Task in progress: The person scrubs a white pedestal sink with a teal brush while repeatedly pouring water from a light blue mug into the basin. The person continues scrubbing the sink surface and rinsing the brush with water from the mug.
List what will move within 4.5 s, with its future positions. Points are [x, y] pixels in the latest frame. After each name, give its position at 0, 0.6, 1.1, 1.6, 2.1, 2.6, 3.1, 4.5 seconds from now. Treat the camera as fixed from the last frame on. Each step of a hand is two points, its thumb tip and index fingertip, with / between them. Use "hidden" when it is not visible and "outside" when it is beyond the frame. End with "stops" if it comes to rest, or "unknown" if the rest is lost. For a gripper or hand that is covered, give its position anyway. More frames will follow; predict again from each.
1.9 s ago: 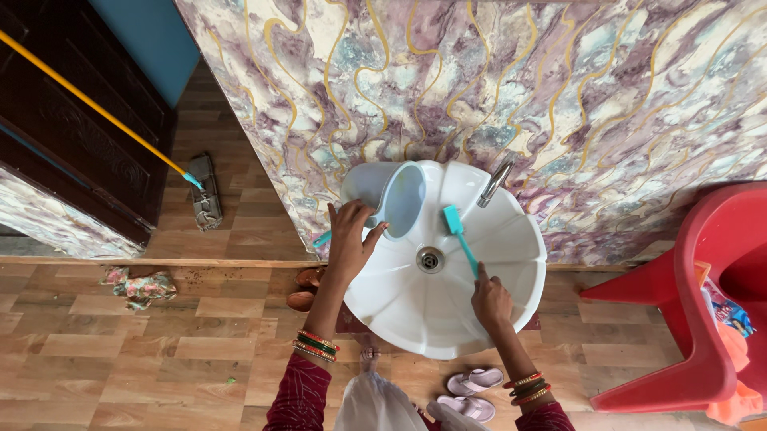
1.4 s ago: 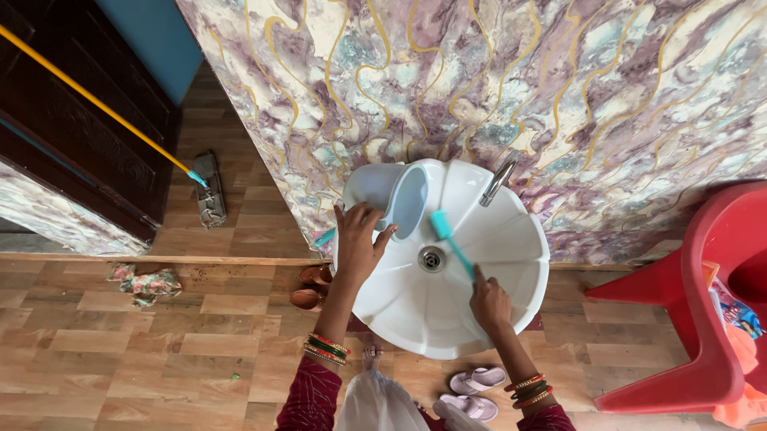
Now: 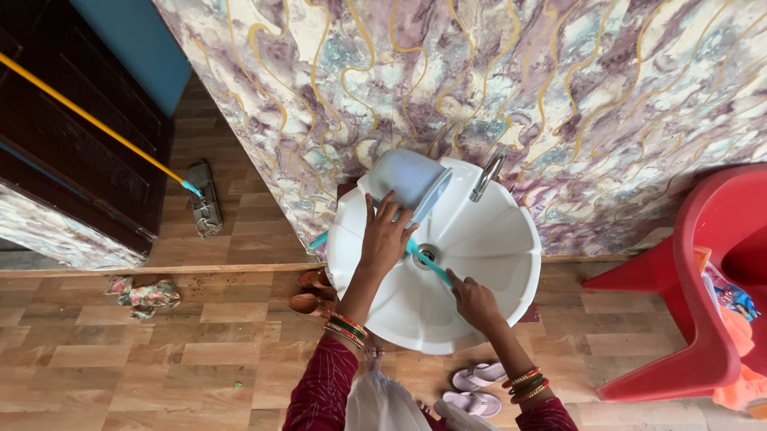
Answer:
light blue plastic mug: [410, 183] [415, 189] [398, 193] [382, 191] [341, 210] [332, 213] [331, 217] [335, 221]
teal scrub brush: [429, 262] [452, 249] [468, 245] [449, 256] [419, 268] [413, 263] [434, 257] [458, 259]
left hand: [416, 226]/[410, 217] [393, 220]/[384, 209] [390, 228]/[383, 218] [388, 233]/[383, 215] [322, 247]/[316, 241] [326, 253]/[318, 251] [334, 258]/[326, 253] [341, 264]/[339, 260]
right hand: [455, 291]/[449, 270] [469, 286]/[470, 266] [483, 284]/[485, 266] [473, 292]/[472, 273] [456, 297]/[448, 277] [445, 295]/[439, 273] [455, 293]/[454, 271] [490, 293]/[485, 272]

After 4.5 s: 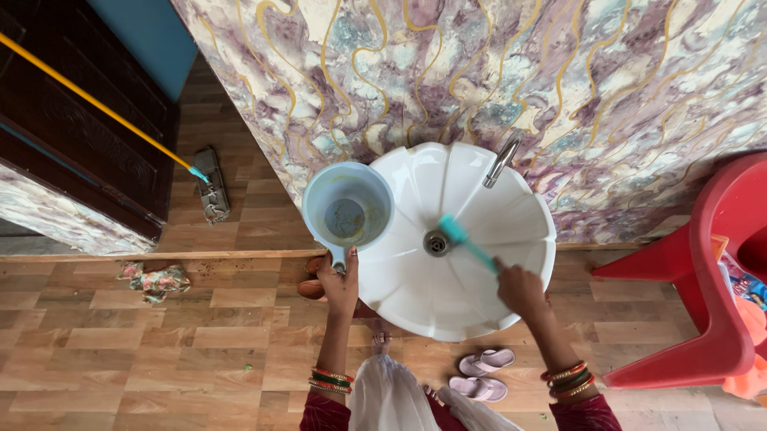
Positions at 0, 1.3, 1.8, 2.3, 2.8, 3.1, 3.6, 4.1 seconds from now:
teal scrub brush: [470, 245] [485, 221] [473, 220] [441, 237] [420, 251] [474, 219] [463, 223] [428, 249]
left hand: [354, 250]/[351, 246] [353, 253]/[351, 250] [353, 254]/[353, 251] [351, 253]/[350, 250] [343, 251]/[342, 248] stops
right hand: [502, 279]/[497, 259] [506, 265]/[505, 241] [487, 264]/[492, 242] [467, 273]/[464, 250] [454, 280]/[446, 259] [484, 257]/[490, 236] [479, 260]/[483, 241] [460, 273]/[457, 254]

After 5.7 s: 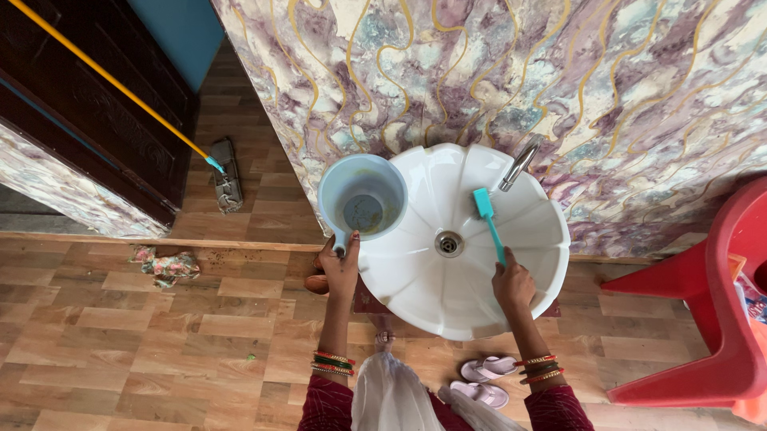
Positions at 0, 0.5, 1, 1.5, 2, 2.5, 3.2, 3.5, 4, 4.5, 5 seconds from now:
teal scrub brush: [491, 224] [477, 230] [462, 240] [436, 251] [448, 244] [466, 232] [438, 250] [473, 231] [482, 235] [482, 240] [476, 238]
right hand: [498, 265]/[507, 247] [488, 267]/[494, 250] [480, 272]/[484, 255] [468, 283]/[464, 264] [470, 279]/[470, 258] [480, 269]/[483, 251] [470, 280]/[467, 262] [486, 269]/[490, 249] [495, 274]/[501, 255] [498, 278]/[504, 260] [496, 274]/[500, 255]

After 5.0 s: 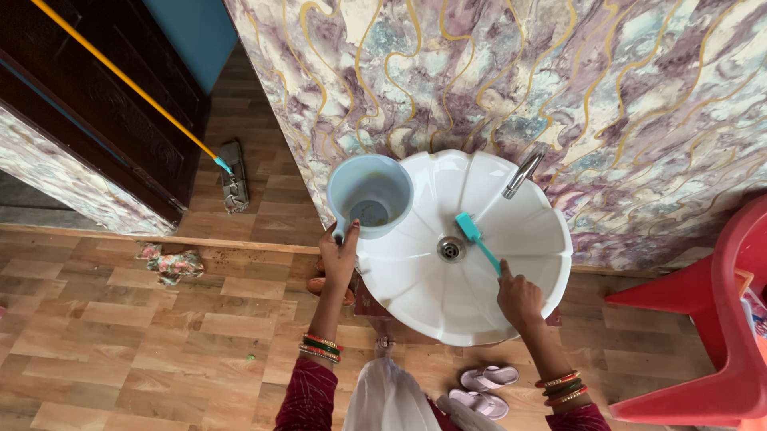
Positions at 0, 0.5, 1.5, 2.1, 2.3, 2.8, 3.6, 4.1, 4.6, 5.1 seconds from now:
teal scrub brush: [481, 243] [485, 237] [464, 246] [457, 246] [493, 231] [482, 236] [464, 242] [443, 254] [449, 249] [477, 237]
right hand: [500, 280]/[504, 260] [502, 277]/[508, 257] [489, 281]/[490, 261] [484, 282]/[483, 261] [500, 274]/[509, 254] [496, 276]/[501, 256] [485, 280]/[488, 259] [475, 289]/[471, 268] [477, 286]/[476, 266] [492, 277]/[496, 258]

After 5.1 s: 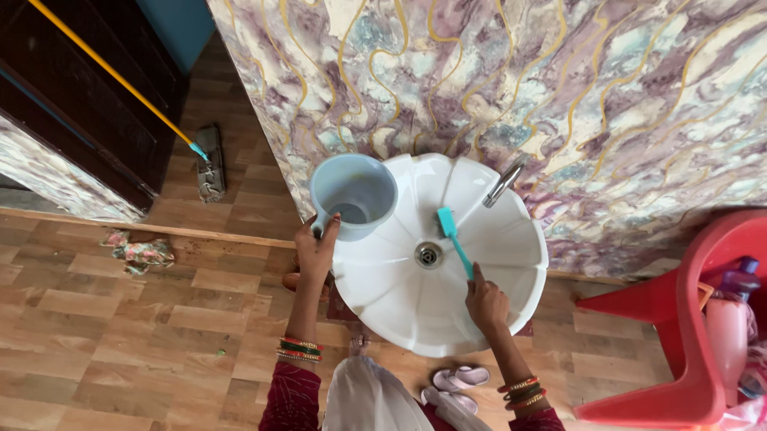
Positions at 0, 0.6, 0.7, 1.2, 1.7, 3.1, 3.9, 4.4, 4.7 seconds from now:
teal scrub brush: [457, 242] [446, 255] [468, 250] [466, 242] [467, 237] [424, 262] [470, 245] [471, 238] [419, 251]
right hand: [470, 282]/[475, 263] [470, 293]/[471, 275] [481, 292]/[488, 274] [481, 287]/[487, 266] [480, 284]/[486, 264] [454, 299]/[454, 277] [483, 289]/[490, 268] [476, 285]/[487, 265] [442, 290]/[445, 269]

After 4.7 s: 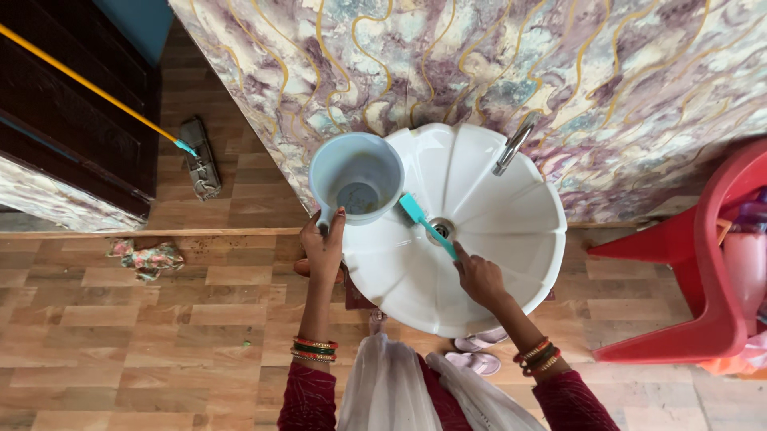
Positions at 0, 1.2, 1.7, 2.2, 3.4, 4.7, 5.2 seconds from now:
teal scrub brush: [429, 227] [453, 215] [437, 228] [438, 247] [436, 247] [446, 214] [430, 240]
right hand: [457, 265]/[458, 243] [472, 254]/[479, 232] [460, 270]/[464, 248] [466, 285]/[468, 262] [471, 279]/[468, 257] [471, 250]/[474, 232] [466, 271]/[463, 248]

